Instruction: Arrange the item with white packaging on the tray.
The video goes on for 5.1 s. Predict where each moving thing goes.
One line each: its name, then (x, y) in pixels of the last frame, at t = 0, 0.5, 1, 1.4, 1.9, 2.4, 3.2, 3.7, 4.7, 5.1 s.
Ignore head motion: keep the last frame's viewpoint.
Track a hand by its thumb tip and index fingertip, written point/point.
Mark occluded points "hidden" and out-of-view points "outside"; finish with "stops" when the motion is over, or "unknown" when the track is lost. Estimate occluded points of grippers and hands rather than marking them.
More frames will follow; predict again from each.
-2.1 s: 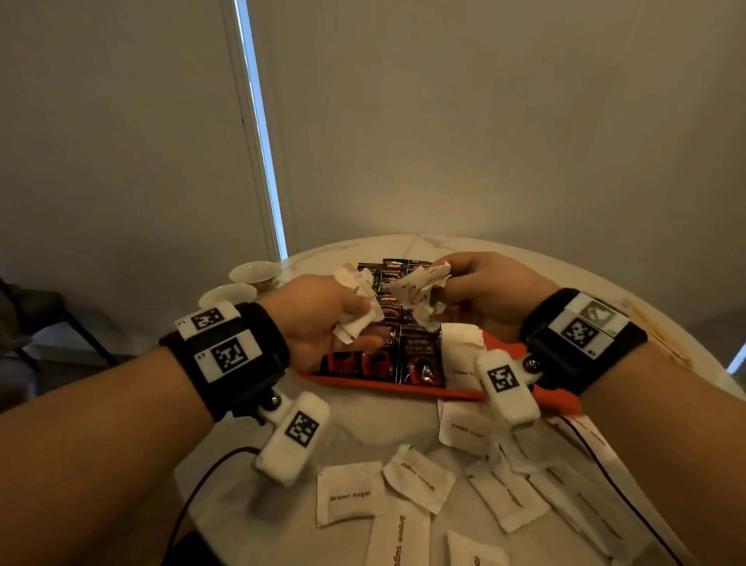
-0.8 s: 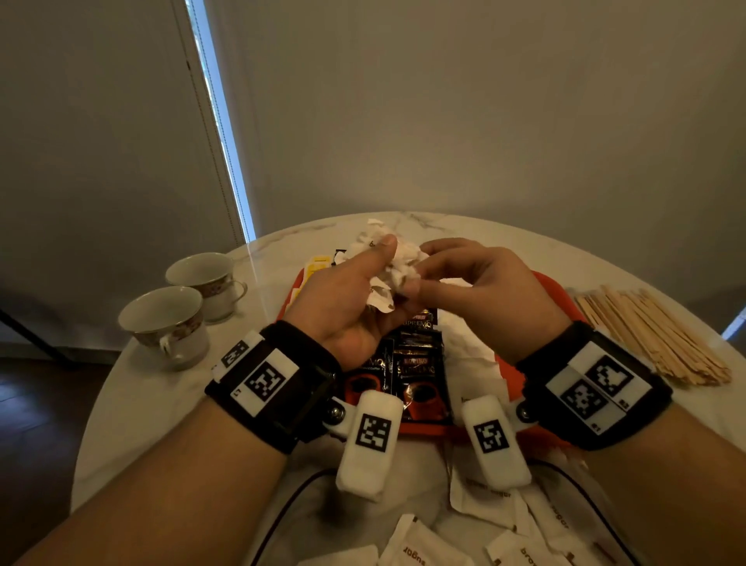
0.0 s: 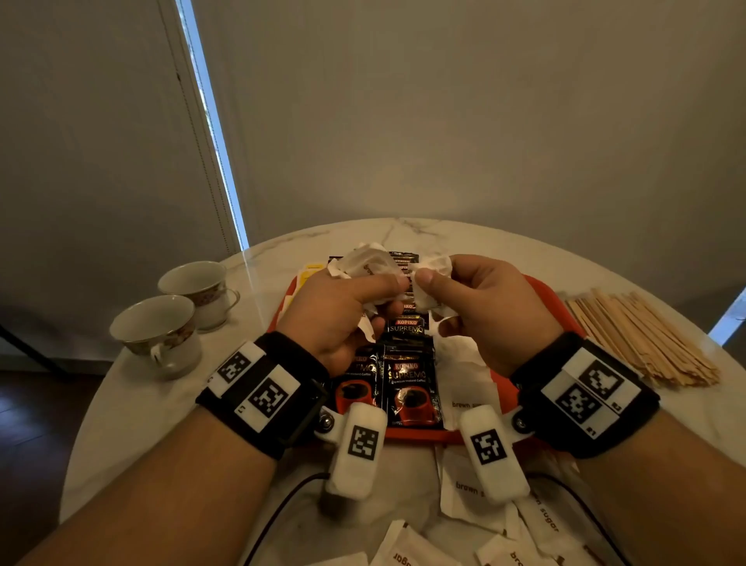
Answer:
bunch of white sugar packets: (364, 264) (366, 263) (353, 255) (345, 256) (342, 256) (358, 257) (318, 226) (308, 223) (309, 225) (349, 250)
white brown sugar packet: (431, 278) (422, 298) (415, 280) (449, 254) (481, 276) stops
black Kopiko coffee sachet: (356, 385) (356, 385) (356, 385) (356, 385) (356, 385) (356, 385) (341, 468) (349, 434) (361, 378) (357, 383)
left hand: (404, 282)/(399, 275) (409, 283)/(398, 274) (391, 263)/(380, 256) (382, 261)/(375, 256) (377, 261)/(369, 256) (387, 263)/(388, 265) (345, 231)/(346, 240) (336, 229)/(336, 239) (333, 228)/(335, 238) (365, 251)/(370, 263)
right hand: (423, 272)/(414, 276) (412, 299)/(414, 291) (410, 300)/(413, 298) (464, 268)/(464, 261) (496, 274)/(501, 273) (484, 278)/(482, 282) (357, 482)/(354, 480) (346, 433)/(342, 424) (353, 403)/(351, 364) (378, 294)/(386, 279)

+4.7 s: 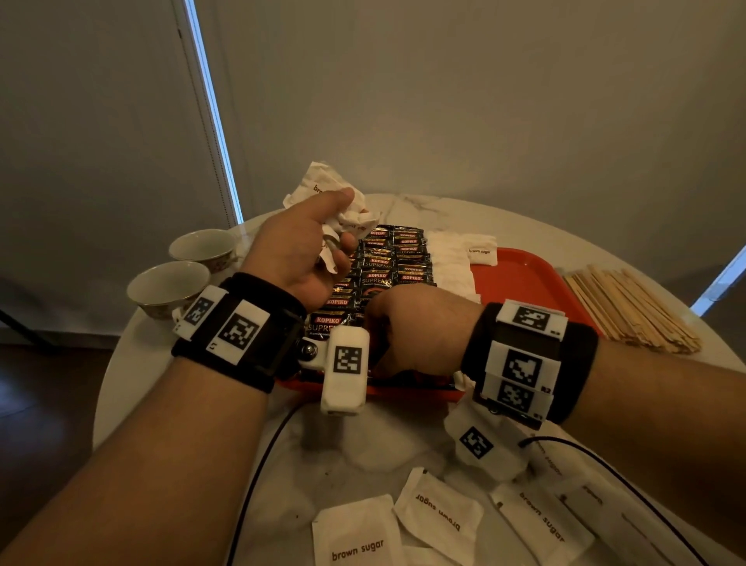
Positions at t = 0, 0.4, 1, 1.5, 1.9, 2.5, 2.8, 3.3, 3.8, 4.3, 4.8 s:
bunch of white sugar packets: (328, 194) (367, 219) (374, 224) (379, 228) (381, 229) (362, 225) (360, 224) (356, 227) (363, 229) (393, 247) (372, 228)
white brown sugar packet: hidden hidden (423, 245) (429, 249) (434, 247) (414, 238) (459, 218) (486, 261) (484, 258) hidden hidden
white brown sugar packet: hidden hidden hidden hidden hidden hidden hidden hidden hidden (422, 250) (433, 234)
left hand: (353, 197)/(352, 208) (384, 221)/(387, 233) (413, 226)/(408, 235) (414, 259)/(402, 243) (418, 253)/(411, 247) (397, 245)/(382, 241) (391, 235)/(380, 238) (386, 238)/(378, 240) (389, 243)/(386, 242) (411, 265)/(415, 264) (395, 233)/(400, 237)
right hand: (370, 367)/(365, 332) (397, 263)/(404, 250) (427, 239)/(422, 241) (414, 244)/(411, 253) (426, 233)/(419, 231) (432, 252)/(433, 247) (466, 238)/(476, 228) (499, 264)/(500, 272) (491, 264)/(489, 269) (427, 269)/(432, 268) (446, 239)/(444, 234)

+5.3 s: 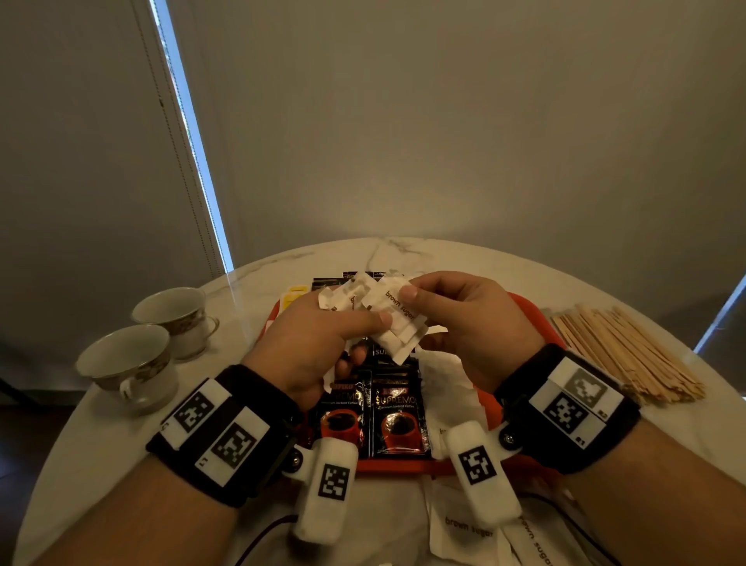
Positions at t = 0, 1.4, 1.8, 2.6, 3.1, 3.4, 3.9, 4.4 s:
bunch of white sugar packets: (349, 298) (337, 287) (332, 286) (329, 282) (326, 281) (325, 281) (324, 281) (337, 289)
white brown sugar packet: (396, 315) (465, 307) (465, 300) stops
white brown sugar packet: hidden (371, 300) (377, 302) (392, 286) (474, 308) stops
left hand: (385, 318)/(382, 310) (358, 298)/(356, 295) (361, 299)/(359, 294) (359, 272)/(363, 289) (354, 276)/(358, 290) (353, 278)/(357, 289) (353, 277)/(355, 287) (355, 304)/(366, 300)
right hand: (408, 291)/(400, 296) (466, 311)/(464, 318) (460, 287)/(451, 290) (412, 299)/(410, 293) (495, 318)/(494, 318) (488, 316)/(484, 305) (481, 294)/(478, 298) (490, 264)/(487, 267)

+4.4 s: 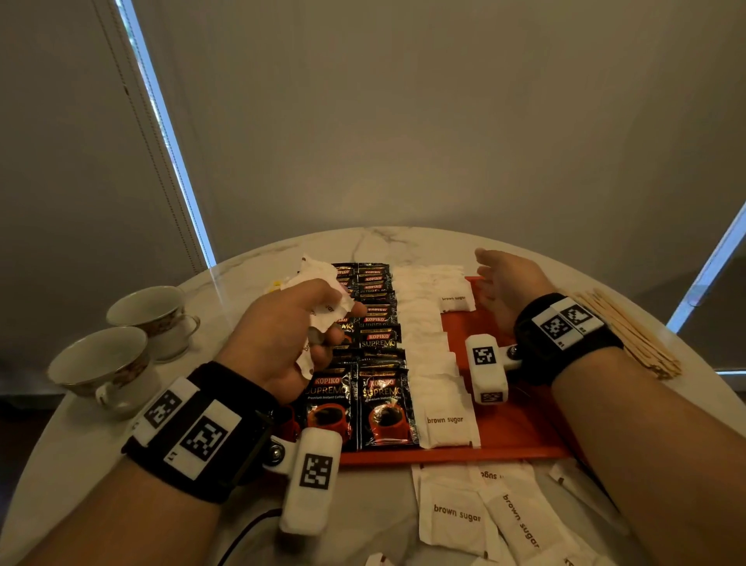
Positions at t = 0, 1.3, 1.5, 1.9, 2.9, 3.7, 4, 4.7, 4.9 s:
bunch of white sugar packets: (319, 284) (314, 285) (319, 285) (311, 289) (336, 295) (311, 290) (301, 283) (305, 318) (308, 319)
white brown sugar packet: hidden (369, 285) (375, 283) (464, 297) hidden hidden hidden (455, 303) (455, 303)
white brown sugar packet: hidden hidden hidden hidden (364, 296) (372, 292) (389, 279) (462, 314) (462, 317)
left hand: (338, 298)/(349, 293) (359, 295)/(353, 295) (359, 289)/(358, 293) (342, 285)/(346, 290) (362, 292)/(369, 294) (351, 273)/(352, 284) (343, 279)/(351, 278) (333, 278)/(342, 280) (334, 278)/(341, 281)
right hand: (474, 251)/(472, 254) (381, 301)/(383, 295) (391, 290)/(391, 283) (475, 298)/(477, 300) (420, 264)/(416, 284) (381, 302)/(385, 293) (409, 284)/(409, 281) (478, 311)/(477, 314) (471, 303)/(472, 301)

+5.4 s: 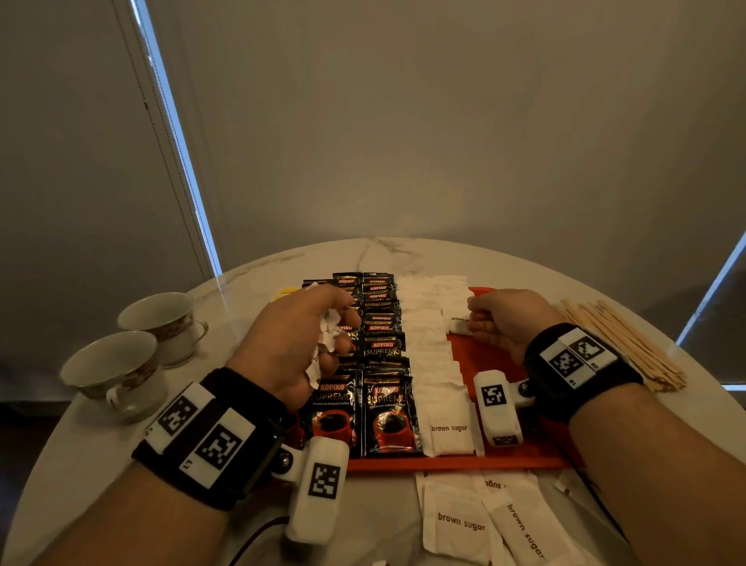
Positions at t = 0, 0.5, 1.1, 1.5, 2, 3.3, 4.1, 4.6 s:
bunch of white sugar packets: (325, 333) (326, 332) (324, 333) (341, 342) (336, 363) (334, 316) (356, 312) hidden
white brown sugar packet: hidden hidden hidden hidden (372, 312) (469, 331) hidden hidden
left hand: (351, 298)/(351, 301) (350, 298)/(350, 301) (350, 298)/(351, 301) (354, 331)/(362, 308) (388, 316)/(385, 304) (347, 288)/(353, 297) (354, 296)/(366, 296) (377, 304)/(380, 306)
right hand: (469, 306)/(469, 310) (477, 289)/(475, 289) (463, 292)/(461, 307) (425, 279)/(420, 292) (401, 299)/(400, 302) (483, 337)/(483, 335) (431, 279)/(429, 294) (400, 295)/(391, 296)

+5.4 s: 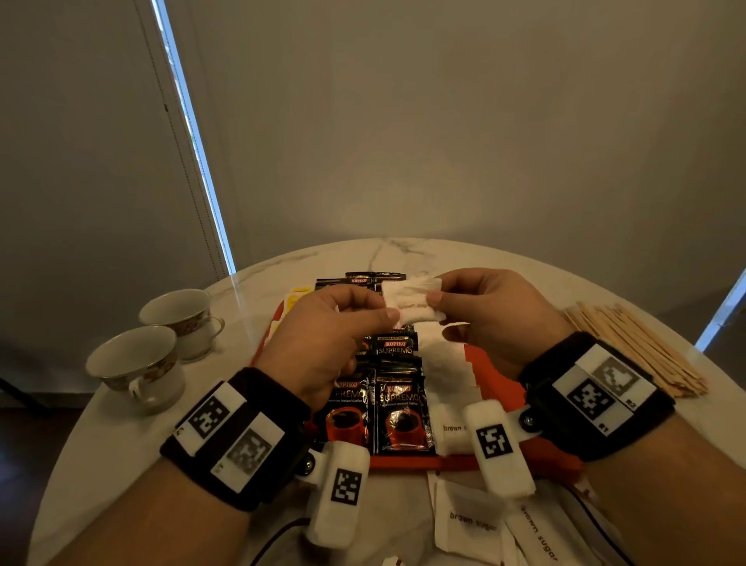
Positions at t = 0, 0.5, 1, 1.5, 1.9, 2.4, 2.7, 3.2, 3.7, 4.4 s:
white brown sugar packet: (413, 300) (485, 332) (482, 337) hidden hidden hidden hidden (481, 337) stops
white brown sugar packet: hidden hidden (329, 342) (381, 313) (397, 311) (412, 297) (485, 328) (489, 347) stops
left hand: (390, 315)/(386, 310) (365, 292)/(362, 299) (361, 292)/(357, 296) (379, 330)/(355, 304) (394, 326)/(401, 297) (395, 319)/(393, 288) (368, 302)/(364, 284) (361, 300)/(356, 285) (369, 280)/(370, 276) outside
right hand: (432, 299)/(425, 296) (503, 336)/(505, 333) (492, 315)/(496, 316) (418, 303)/(419, 302) (412, 300)/(412, 304) (431, 296)/(428, 293) (501, 334)/(502, 332) (505, 343)/(506, 343) (485, 323)/(485, 325) (631, 547)/(633, 504)

